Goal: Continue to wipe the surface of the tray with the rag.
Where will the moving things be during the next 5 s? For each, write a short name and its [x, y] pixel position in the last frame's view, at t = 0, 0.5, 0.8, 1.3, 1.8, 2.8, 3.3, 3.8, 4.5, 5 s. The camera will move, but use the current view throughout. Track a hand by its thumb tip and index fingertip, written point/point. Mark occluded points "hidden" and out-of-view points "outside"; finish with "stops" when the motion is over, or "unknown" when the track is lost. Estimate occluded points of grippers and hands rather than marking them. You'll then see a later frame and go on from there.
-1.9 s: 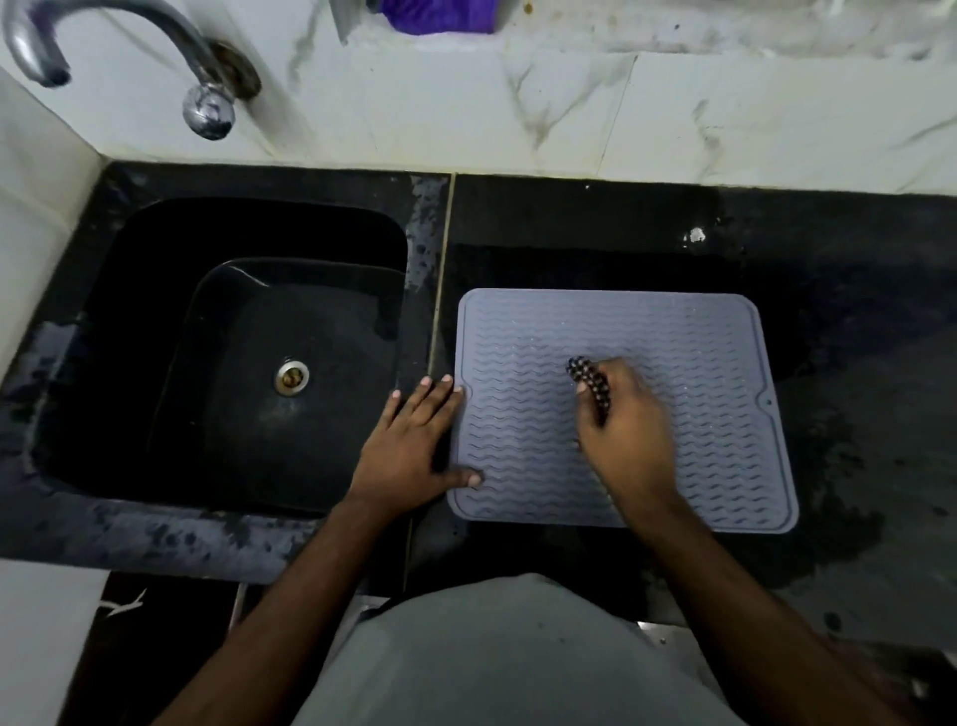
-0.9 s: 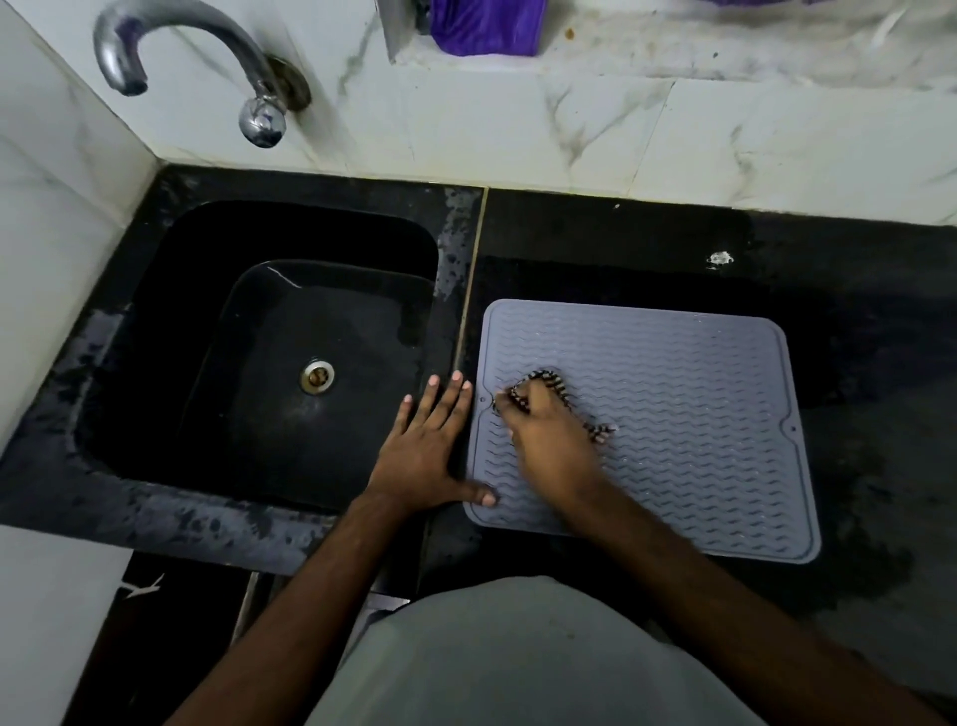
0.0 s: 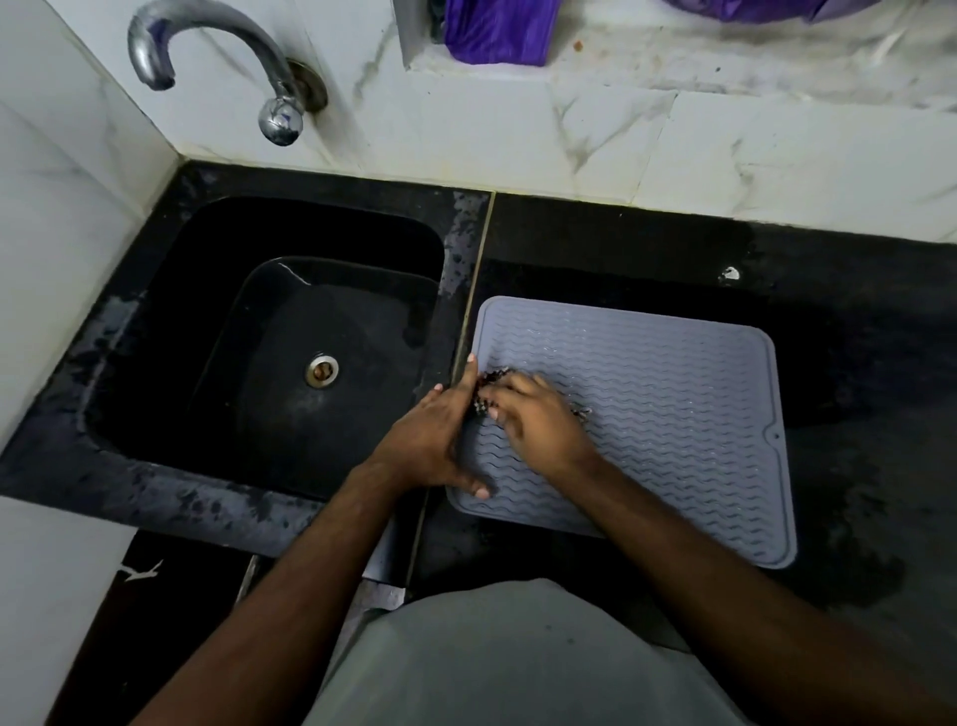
black and white checkered rag: [499, 389] [495, 420] [549, 428] [563, 420] [669, 438] [717, 449] [802, 491] [769, 459] [813, 464] [697, 480]
left hand: [498, 494]/[471, 355] [467, 505]/[477, 365] [463, 500]/[481, 367] [569, 504]/[519, 368] [571, 509]/[533, 381] [649, 519]/[624, 401] [651, 515]/[620, 398] [676, 533]/[668, 421] [674, 537]/[660, 419] [660, 500]/[657, 417]
right hand: [496, 408]/[481, 388] [498, 463]/[469, 455] [561, 459]/[531, 461] [529, 481]/[516, 467] [664, 472]/[634, 470] [713, 491]/[678, 477] [772, 525]/[749, 494] [771, 509]/[767, 463] [829, 479]/[830, 442] [656, 498]/[650, 471]

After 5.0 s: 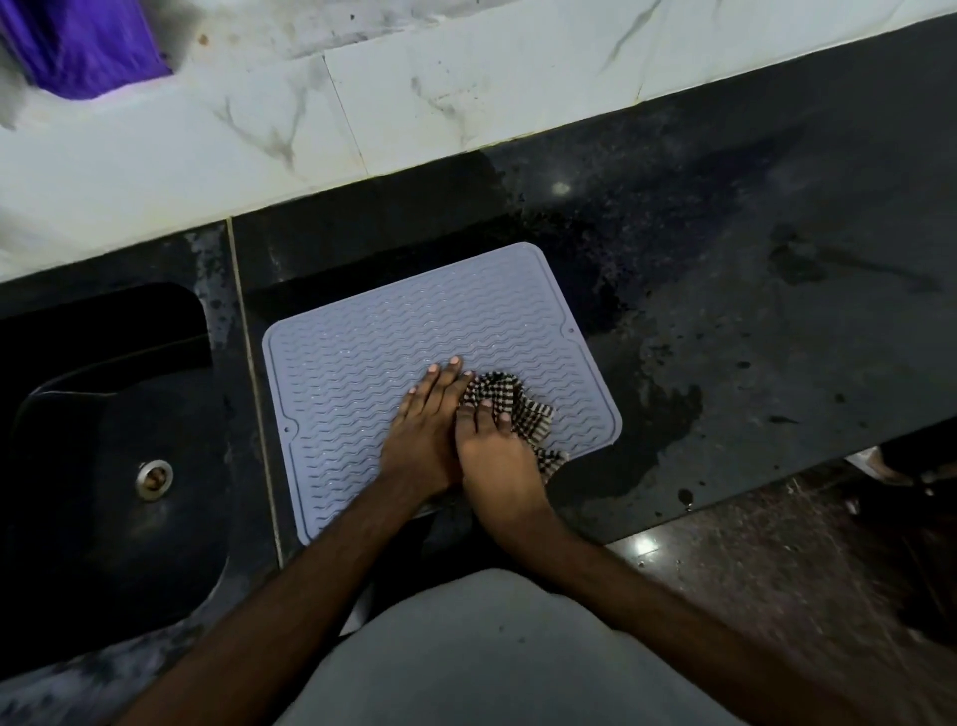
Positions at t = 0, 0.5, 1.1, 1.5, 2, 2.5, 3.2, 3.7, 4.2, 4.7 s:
black and white checkered rag: [511, 407] [598, 339] [504, 405] [586, 351] [513, 414] [503, 405] [452, 417] [407, 430] [389, 440] [318, 456]
left hand: [489, 442]/[464, 367] [515, 472]/[469, 368] [504, 461]/[472, 368] [507, 473]/[470, 370] [483, 452]/[465, 370] [455, 487]/[407, 393] [422, 489]/[372, 396] [385, 500]/[335, 416] [334, 527]/[317, 431] [293, 541]/[288, 436]
right hand: [481, 443]/[475, 419] [616, 360]/[607, 322] [502, 436]/[488, 419] [600, 383]/[590, 346] [484, 445]/[477, 412] [485, 440]/[497, 411] [430, 448]/[437, 427] [379, 458]/[387, 434] [366, 461]/[372, 432] [305, 471]/[326, 446]

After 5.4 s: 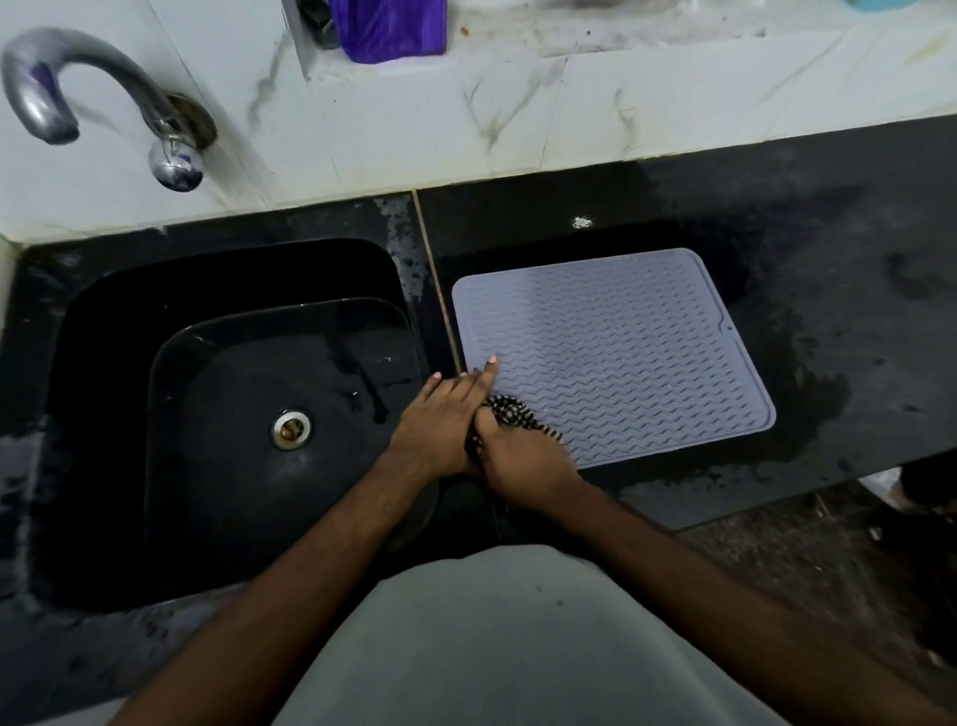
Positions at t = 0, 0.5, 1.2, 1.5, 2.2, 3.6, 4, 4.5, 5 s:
black and white checkered rag: [513, 416] [536, 417] [551, 428] [585, 417] [591, 400] [650, 406] [527, 405] [539, 432] [522, 357]
left hand: [494, 473]/[491, 357] [504, 465]/[480, 349] [500, 468]/[484, 355] [499, 469]/[483, 357] [498, 431]/[498, 356] [491, 462]/[497, 360] [502, 470]/[489, 356] [510, 473]/[487, 347] [543, 415]/[480, 318]
right hand: [477, 445]/[481, 419] [533, 412]/[526, 387] [550, 468]/[533, 454] [600, 427]/[580, 420] [614, 425]/[575, 428] [622, 439]/[631, 401] [553, 420]/[527, 384] [540, 466]/[507, 467] [540, 380]/[502, 366]

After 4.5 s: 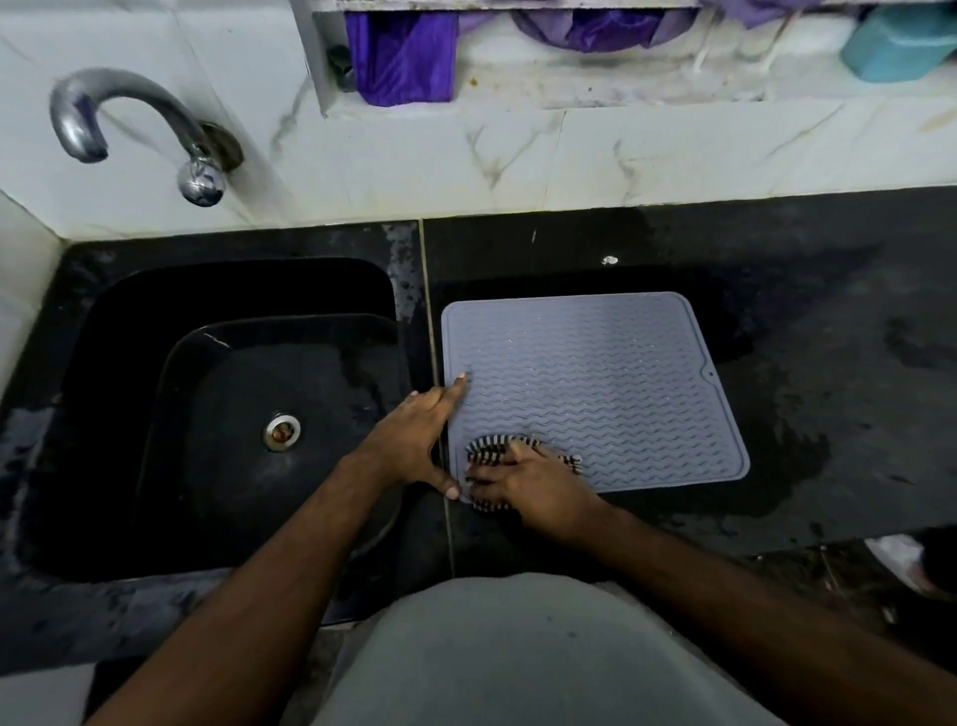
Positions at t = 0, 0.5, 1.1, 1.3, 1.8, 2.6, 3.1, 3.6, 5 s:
black and white checkered rag: [501, 458] [492, 384] [555, 387] [599, 386] [703, 385] [575, 376] [684, 344] [605, 357] [551, 321]
left hand: [469, 495]/[463, 371] [505, 442]/[460, 344] [487, 447]/[489, 349] [499, 426]/[504, 347] [494, 419]/[504, 347] [482, 452]/[505, 347] [489, 454]/[504, 345] [488, 455]/[502, 344] [483, 335]/[485, 359]
right hand: [496, 491]/[467, 489] [507, 408]/[473, 390] [588, 408]/[539, 406] [622, 407]/[580, 392] [726, 399]/[691, 376] [570, 401]/[571, 389] [696, 359]/[699, 340] [593, 377]/[606, 371] [562, 285]/[532, 302]

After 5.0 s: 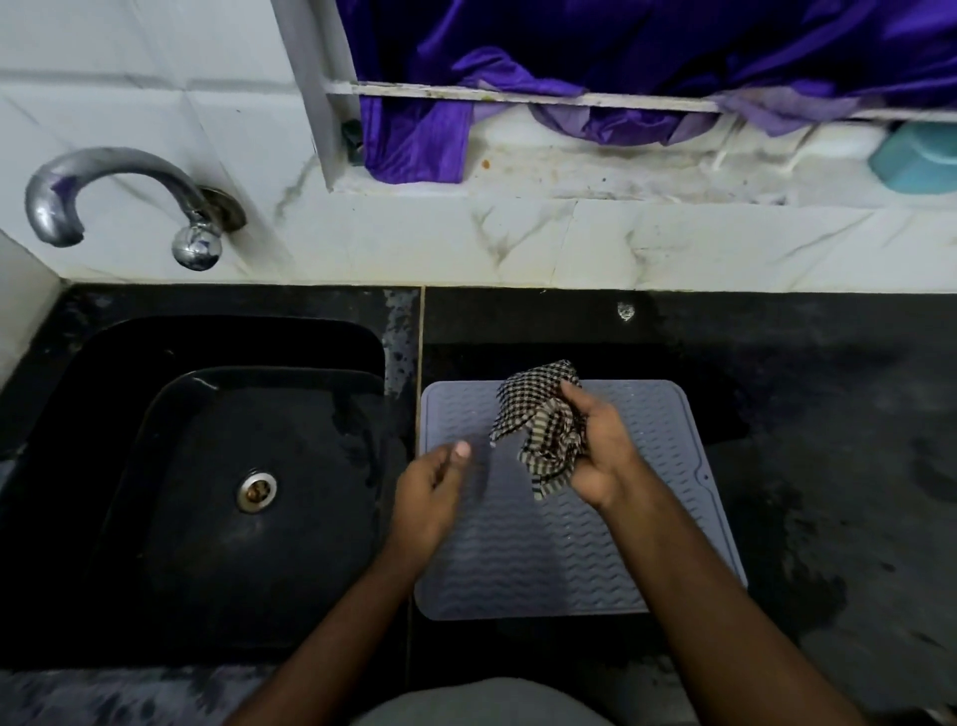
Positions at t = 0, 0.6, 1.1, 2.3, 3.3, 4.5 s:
black and white checkered rag: [543, 424] [474, 484] [465, 526] [463, 437] [687, 430] [676, 405]
left hand: [466, 437]/[470, 453] [457, 452]/[465, 439] [459, 482]/[425, 464] [481, 488]/[433, 389] [474, 481]/[447, 393] [467, 435]/[452, 389]
right hand: [556, 388]/[524, 398] [482, 459]/[481, 457] [473, 491]/[475, 498] [472, 447]/[451, 421] [709, 440]/[706, 430] [692, 419]/[695, 402]

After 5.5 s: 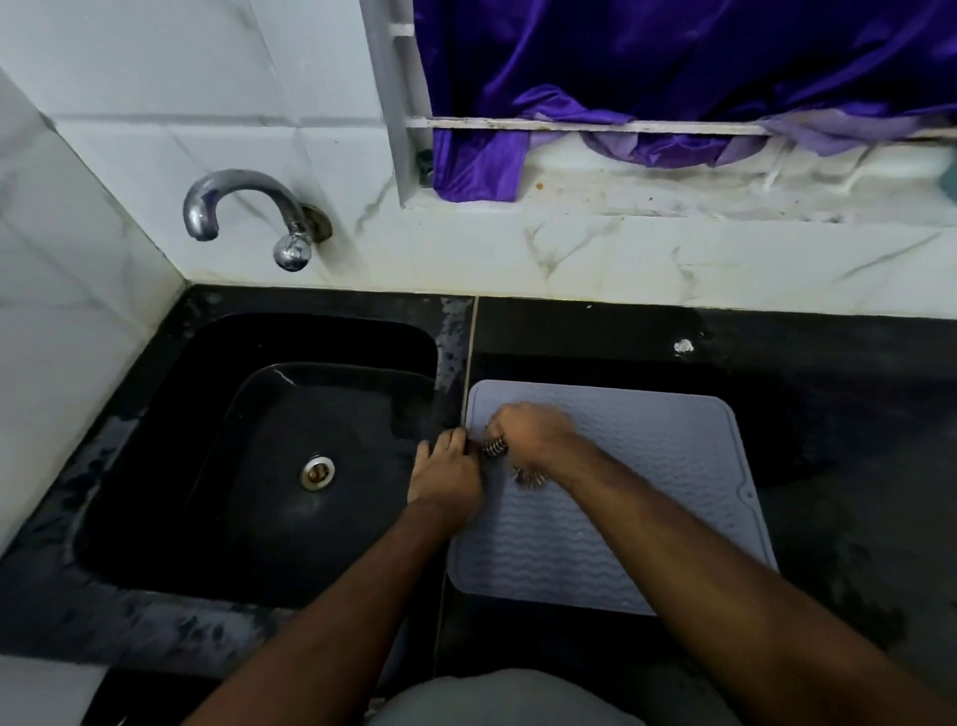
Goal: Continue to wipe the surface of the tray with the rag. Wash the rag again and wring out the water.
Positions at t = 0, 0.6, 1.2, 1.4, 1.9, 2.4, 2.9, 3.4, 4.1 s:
black and white checkered rag: [505, 455] [699, 518] [574, 509] [534, 504] [442, 476] [437, 482] [437, 489] [402, 469] [423, 476]
left hand: [477, 466]/[473, 444] [484, 469]/[463, 459] [582, 478]/[558, 478] [530, 465]/[525, 479] [411, 436]/[422, 449] [391, 450]/[369, 420] [421, 457]/[405, 460] [422, 420]/[436, 409] [432, 426]/[433, 421]
right hand: [506, 455]/[491, 437] [718, 490]/[712, 490] [572, 511]/[585, 461] [511, 535]/[537, 467] [453, 429]/[461, 427] [431, 398]/[436, 415] [419, 435]/[405, 409] [444, 382]/[437, 368] [460, 389]/[458, 370]

